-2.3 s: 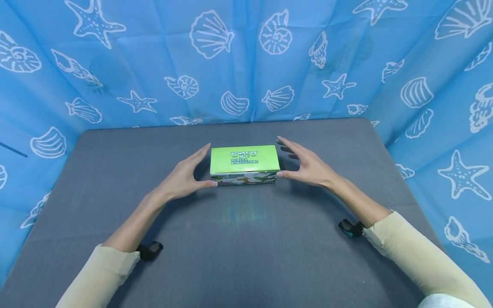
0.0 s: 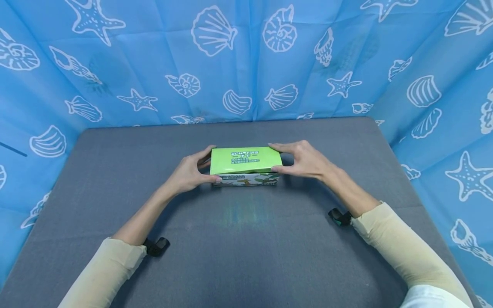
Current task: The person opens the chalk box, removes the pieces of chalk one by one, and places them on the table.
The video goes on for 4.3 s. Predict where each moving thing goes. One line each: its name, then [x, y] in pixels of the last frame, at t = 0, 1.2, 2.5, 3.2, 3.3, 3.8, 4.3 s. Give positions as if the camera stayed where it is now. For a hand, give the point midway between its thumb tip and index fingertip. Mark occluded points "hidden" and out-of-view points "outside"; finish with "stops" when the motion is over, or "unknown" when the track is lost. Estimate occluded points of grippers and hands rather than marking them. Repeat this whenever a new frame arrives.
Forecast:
right hand: [276, 157] [276, 151] [287, 142] [279, 149] [278, 150] [277, 152] [277, 154]

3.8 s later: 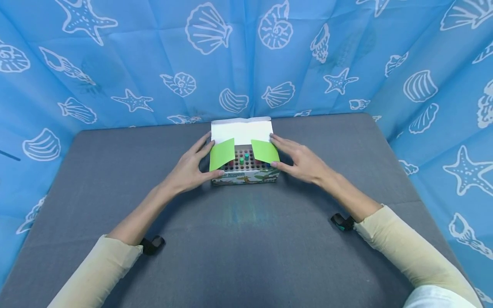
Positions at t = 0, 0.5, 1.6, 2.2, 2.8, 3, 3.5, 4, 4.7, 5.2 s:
left hand: [224, 156] [224, 156] [224, 146] [224, 143] [216, 140] [211, 140] [202, 145] [202, 152] [208, 157] [214, 159]
right hand: [275, 151] [275, 153] [272, 143] [272, 141] [282, 138] [287, 136] [294, 139] [300, 143] [294, 154] [290, 158]

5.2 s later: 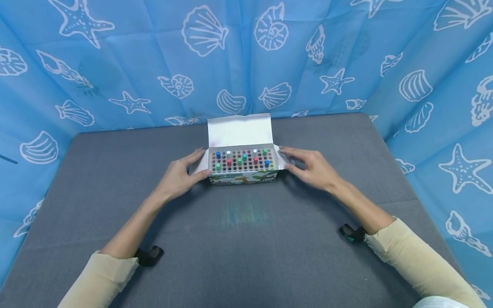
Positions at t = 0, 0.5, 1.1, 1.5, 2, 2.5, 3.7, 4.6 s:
green chalk stick: [265, 151] [265, 151] [265, 151] [265, 151] [265, 151] [265, 149] [264, 153] [245, 188]
left hand: [212, 160] [217, 161] [220, 160] stops
right hand: [287, 158] [287, 157] [276, 149] [271, 150] [268, 151] [268, 147] [268, 145] [249, 174]

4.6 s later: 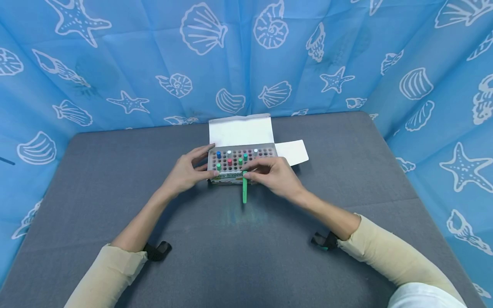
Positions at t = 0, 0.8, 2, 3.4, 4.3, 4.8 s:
green chalk stick: [245, 188] [234, 206] [229, 211] stops
right hand: [249, 174] [237, 191] [238, 196] [267, 162] [273, 160] [272, 162]

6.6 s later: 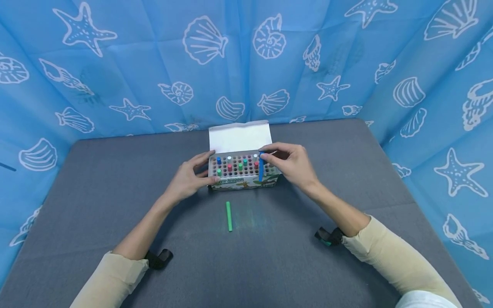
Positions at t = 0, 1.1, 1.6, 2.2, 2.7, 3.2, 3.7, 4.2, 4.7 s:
blue chalk stick: [261, 168] [242, 202] [238, 211] [237, 214] stops
right hand: [266, 154] [245, 188] [240, 196] [241, 200] [241, 201] [245, 195] [253, 182] [261, 169] [266, 161]

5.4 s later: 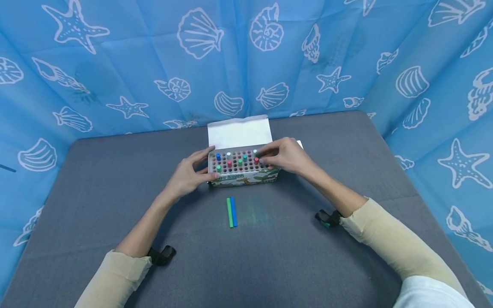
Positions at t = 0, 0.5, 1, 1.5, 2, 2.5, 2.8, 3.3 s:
red chalk stick: [257, 160] [257, 160] [258, 158] [256, 157] [258, 154] [258, 156] [258, 163] [253, 180]
right hand: [263, 159] [261, 162] [261, 158] [260, 153] [263, 145] [262, 144] [262, 150] [255, 166]

